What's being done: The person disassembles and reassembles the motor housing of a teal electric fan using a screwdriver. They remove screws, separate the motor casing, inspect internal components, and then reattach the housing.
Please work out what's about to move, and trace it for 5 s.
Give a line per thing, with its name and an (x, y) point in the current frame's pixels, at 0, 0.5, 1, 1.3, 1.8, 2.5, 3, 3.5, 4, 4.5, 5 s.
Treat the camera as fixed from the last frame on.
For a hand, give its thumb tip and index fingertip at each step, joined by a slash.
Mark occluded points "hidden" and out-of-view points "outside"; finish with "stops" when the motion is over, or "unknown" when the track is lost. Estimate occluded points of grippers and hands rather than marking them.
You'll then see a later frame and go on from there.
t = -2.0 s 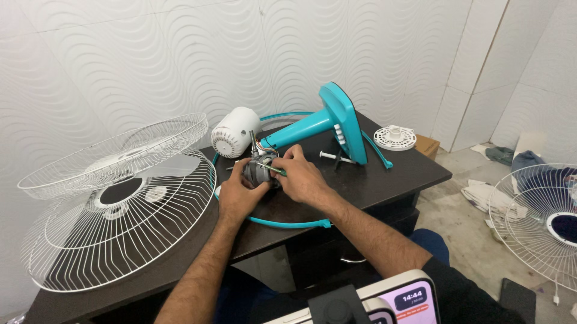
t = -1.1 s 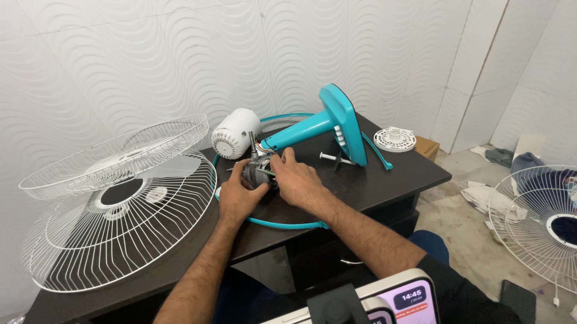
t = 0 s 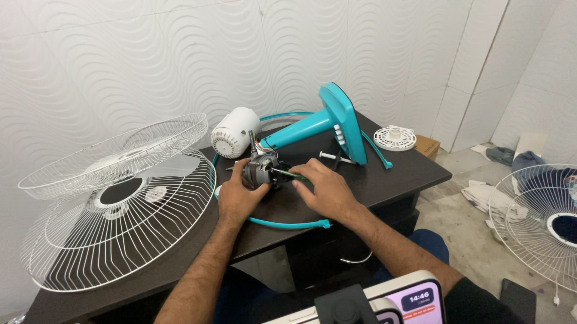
green-handled screwdriver: (290, 175) (296, 184) (295, 183) (292, 181) (291, 182) (293, 182) (293, 182) (282, 184) (289, 183) (288, 183) (284, 183)
left hand: (267, 187)/(248, 160) (268, 186)/(248, 159) (267, 186)/(249, 159) (267, 185)/(247, 159) (266, 185)/(248, 158) (266, 185)/(248, 159) (266, 185)/(247, 158) (255, 190)/(237, 161) (261, 187)/(242, 159) stops
right hand: (297, 187)/(295, 175) (300, 192)/(299, 182) (299, 193)/(298, 182) (296, 186)/(297, 180) (296, 179)/(303, 182) (295, 182)/(305, 183) (295, 184)/(303, 179) (284, 184)/(294, 185) (289, 187)/(296, 179) (290, 185)/(298, 183) (287, 183)/(296, 185)

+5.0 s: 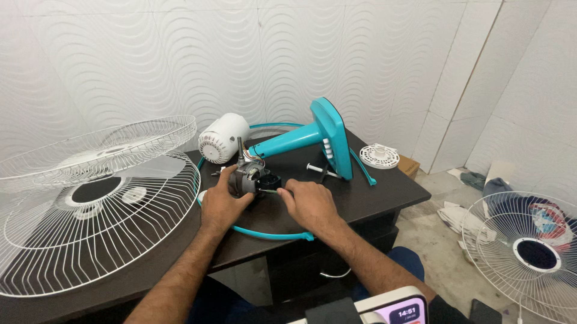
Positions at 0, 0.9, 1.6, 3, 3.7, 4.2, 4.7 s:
right hand: (280, 192)/(289, 195) (279, 200)/(288, 195) (281, 198)/(289, 198) (276, 195)/(286, 196) (275, 191)/(280, 207) (267, 196)/(276, 192) (270, 191)/(280, 194)

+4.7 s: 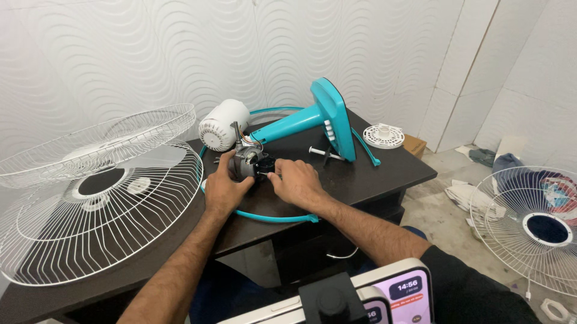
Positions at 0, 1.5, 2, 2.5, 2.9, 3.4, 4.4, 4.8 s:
metal fan motor with black gearbox: (249, 164) (263, 165) (263, 163) (263, 161) (262, 151) (263, 155) (240, 146) (242, 147)
green-handled screwdriver: (268, 175) (298, 166) (302, 162) (310, 153) (312, 156) (309, 157) (299, 160) (301, 155)
left hand: (251, 180)/(233, 151) (227, 161)/(224, 164) (277, 169)/(243, 139) (280, 167)/(244, 148) (275, 167)/(248, 134) (276, 172)/(255, 137) (237, 142)/(222, 129) (255, 149)/(235, 134)
right hand: (270, 175)/(281, 177) (291, 169)/(300, 175) (297, 162)/(299, 171) (305, 156)/(302, 168) (305, 157)/(305, 167) (299, 159)/(304, 167) (292, 161)/(292, 165) (294, 157)/(295, 161)

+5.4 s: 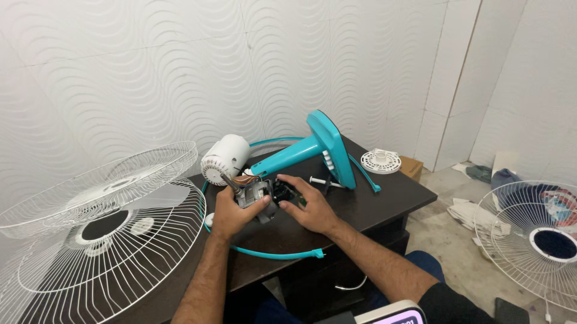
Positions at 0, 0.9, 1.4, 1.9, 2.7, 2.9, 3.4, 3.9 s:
metal fan motor with black gearbox: (259, 196) (264, 208) (263, 205) (263, 208) stops
green-handled screwdriver: (291, 191) (295, 198) (294, 195) (301, 188) (285, 218) stops
white oscillation knob shaft with black gearbox cover: (326, 183) (326, 183) (326, 183) (326, 183) (317, 185) (315, 186) (309, 187) (300, 155)
left hand: (268, 199)/(256, 179) (252, 181)/(252, 189) (269, 199)/(252, 185) (266, 198)/(241, 202) (258, 191)/(238, 198) (258, 191)/(238, 197) (258, 192)/(239, 198) (262, 197)/(243, 197)
right hand: (281, 205)/(280, 177) (280, 205)/(280, 184) (280, 198)/(282, 184) (293, 184)/(294, 184) (315, 181)/(308, 170) (315, 188)/(313, 181) (315, 190)/(309, 185) (297, 161)/(298, 156)

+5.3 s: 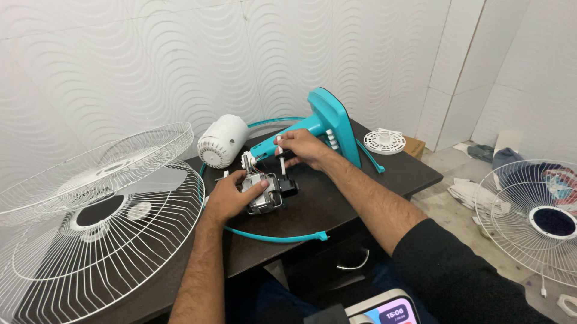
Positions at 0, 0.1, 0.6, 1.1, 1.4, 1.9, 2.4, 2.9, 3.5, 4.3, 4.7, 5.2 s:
white oscillation knob shaft with black gearbox cover: (281, 155) (281, 152) (284, 156) (288, 144) (306, 161) (302, 186) (294, 187) (292, 188) (291, 185) (292, 189) (294, 195) (295, 194)
left hand: (266, 185)/(249, 176) (266, 184)/(248, 177) (266, 185)/(250, 178) (260, 175)/(251, 182) (253, 170)/(243, 172) (247, 171)/(250, 185) (244, 171)/(251, 185) (246, 171)/(253, 182) (246, 171)/(253, 183) (247, 170)/(246, 177) (248, 170)/(245, 174) (268, 180)/(250, 167)
right hand: (278, 141)/(274, 144) (279, 137)/(276, 142) (281, 142)/(279, 148) (293, 131)/(291, 128) (311, 160)/(314, 152) (308, 191)/(306, 182) (300, 198)/(296, 184) (299, 199)/(297, 177) (300, 181)/(301, 175) (298, 176)/(295, 171) (298, 181)/(299, 179) (301, 181)/(298, 176)

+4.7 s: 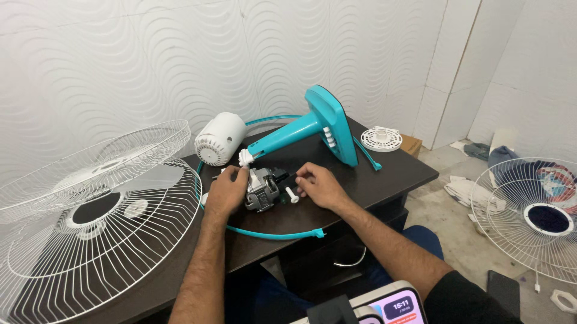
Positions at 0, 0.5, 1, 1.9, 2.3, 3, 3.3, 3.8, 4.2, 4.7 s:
metal fan motor with black gearbox: (261, 189) (260, 188) (260, 186) (262, 186) (264, 185) (265, 188) (264, 187) (256, 179) (231, 169) (223, 168)
white oscillation knob shaft with black gearbox cover: (290, 193) (291, 193) (289, 190) (290, 191) (291, 191) (288, 191) (286, 186) (277, 170) (243, 158) (228, 155)
left hand: (245, 169)/(241, 173) (265, 178)/(246, 166) (267, 182)/(243, 172) (270, 182)/(246, 170) (275, 180)/(263, 160) (278, 178)/(275, 169) (275, 174)/(270, 167) (263, 163)/(260, 157) (228, 154)/(227, 146) (216, 151)/(216, 144)
right hand: (295, 180)/(295, 178) (297, 180)/(295, 175) (297, 179)/(296, 176) (288, 179)/(283, 169) (289, 178)/(284, 169) (291, 178)/(287, 171) (297, 171)/(296, 167) (306, 164)/(304, 160) (301, 167)/(300, 165) (248, 189)/(242, 183)

